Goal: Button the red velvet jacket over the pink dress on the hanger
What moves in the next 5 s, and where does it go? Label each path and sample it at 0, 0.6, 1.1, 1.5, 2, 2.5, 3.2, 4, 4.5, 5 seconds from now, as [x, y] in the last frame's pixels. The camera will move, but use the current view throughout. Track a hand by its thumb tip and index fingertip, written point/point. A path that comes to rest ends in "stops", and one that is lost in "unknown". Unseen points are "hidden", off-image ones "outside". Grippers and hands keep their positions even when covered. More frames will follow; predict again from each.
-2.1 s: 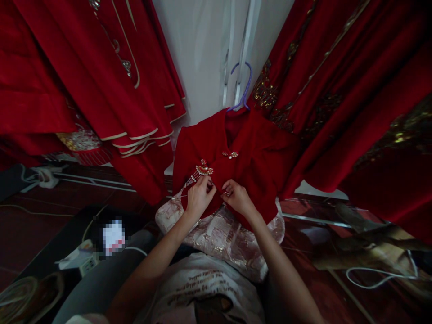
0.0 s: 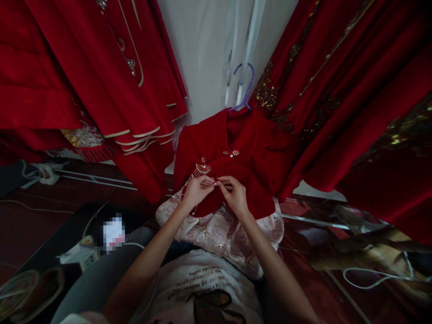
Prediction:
red velvet jacket: [229, 165] [230, 166] [231, 165] [231, 165] [230, 165] [230, 164] [229, 166] [232, 168] [236, 170] [235, 172]
left hand: [214, 186]/[215, 183] [205, 186]/[208, 182] [214, 186]/[215, 183] [215, 188]/[214, 187] [217, 190]/[213, 188] [216, 189]/[212, 187] [205, 167]/[205, 165] [232, 160]/[232, 153] [233, 159]/[235, 157] [230, 157]/[227, 156]
right hand: [221, 183]/[218, 180] [244, 175]/[241, 170] [221, 188]/[222, 183] [219, 188]/[221, 184] [220, 189]/[219, 185] [220, 190]/[218, 187] [218, 200]/[219, 196] [231, 210]/[228, 205] [241, 218]/[231, 206] [233, 183]/[233, 175]

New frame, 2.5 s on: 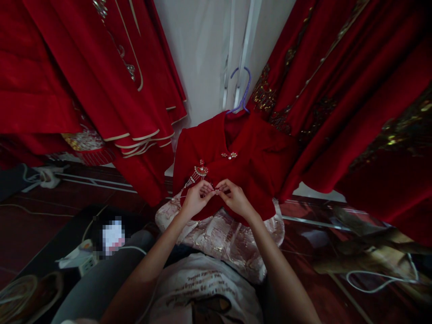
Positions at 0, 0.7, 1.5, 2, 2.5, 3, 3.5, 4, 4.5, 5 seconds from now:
red velvet jacket: [229, 167] [228, 168] [231, 170] [234, 172] [234, 174] [233, 171] [239, 138] [241, 134] [247, 149] [175, 187]
pink brocade dress: [221, 234] [221, 234] [221, 234] [221, 234] [221, 234] [221, 234] [221, 234] [221, 234] [225, 203] [226, 206]
left hand: [215, 191]/[211, 189] [204, 169]/[204, 167] [230, 162]/[231, 155] [232, 161]/[233, 159] [229, 160]/[226, 158] [213, 167]/[212, 167] [195, 154]/[186, 142] [192, 141]/[192, 126] [191, 130]/[195, 143] [199, 125]/[201, 135]
right hand: [219, 192]/[218, 189] [217, 202]/[218, 199] [230, 212]/[228, 208] [240, 221]/[230, 209] [232, 185]/[232, 177] [203, 171]/[229, 148] [259, 166]/[278, 142] [274, 147]/[292, 135] unknown

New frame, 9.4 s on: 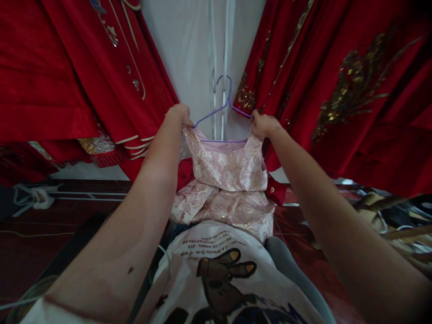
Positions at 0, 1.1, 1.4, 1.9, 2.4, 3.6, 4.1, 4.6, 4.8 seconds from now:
red velvet jacket: [186, 172] [186, 172] [186, 172] [183, 173] [186, 170] [182, 163] [182, 150] [205, 139] [203, 145]
left hand: [192, 127]/[187, 120] [203, 120]/[200, 126] [172, 109]/[183, 117] [190, 163]/[190, 164] [190, 158]/[194, 159] [186, 145]/[186, 144] [187, 126]/[181, 124] [220, 109]/[216, 113] [210, 119]/[209, 119]
right hand: [253, 125]/[254, 117] [253, 123]/[254, 127] [245, 125]/[247, 131] [250, 124]/[251, 129] [252, 123]/[254, 127] [249, 124]/[255, 128] [251, 115]/[258, 120] [245, 115]/[249, 119] [245, 112]/[245, 118]

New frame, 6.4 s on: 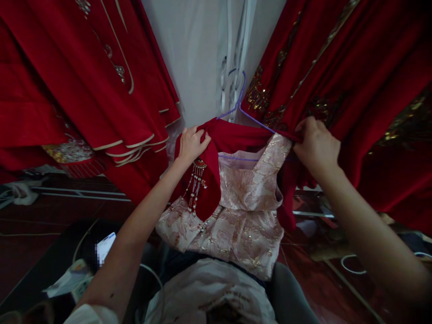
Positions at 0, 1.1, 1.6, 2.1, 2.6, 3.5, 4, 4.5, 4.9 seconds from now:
red velvet jacket: [226, 148] [235, 155] [239, 168] stops
left hand: [207, 135]/[204, 138] [210, 139]/[207, 142] [234, 144]/[230, 145] [230, 157]/[227, 151] [229, 160]/[231, 156] [231, 164]/[231, 159] [237, 163]/[237, 159] [241, 161]/[238, 161] [240, 161]/[239, 162]
right hand: [302, 138]/[300, 128] [244, 170]/[243, 158] [236, 190]/[233, 186] [246, 169]/[255, 155] [240, 160]/[243, 152] [245, 162]/[243, 153] [245, 156]/[245, 150] stops

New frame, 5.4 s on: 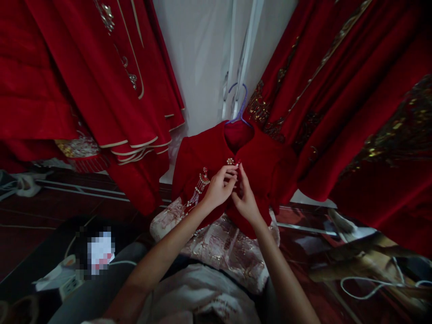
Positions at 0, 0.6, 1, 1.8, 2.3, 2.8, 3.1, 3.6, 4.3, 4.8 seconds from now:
left hand: [235, 177]/[237, 168] [235, 185]/[236, 182] [206, 181]/[201, 172] [207, 178]/[206, 172] [207, 178]/[209, 173] [206, 177]/[208, 174] [205, 202]/[206, 194] [212, 216]/[213, 204] [211, 205]/[211, 202] [210, 201]/[207, 196]
right hand: [232, 186]/[241, 163] [258, 209]/[254, 189] [226, 197]/[230, 181] [213, 177]/[213, 171] [213, 175]/[211, 170] [214, 176]/[211, 171] [227, 198]/[222, 194] [225, 211]/[226, 206] [219, 201]/[223, 198] [213, 199]/[212, 193]

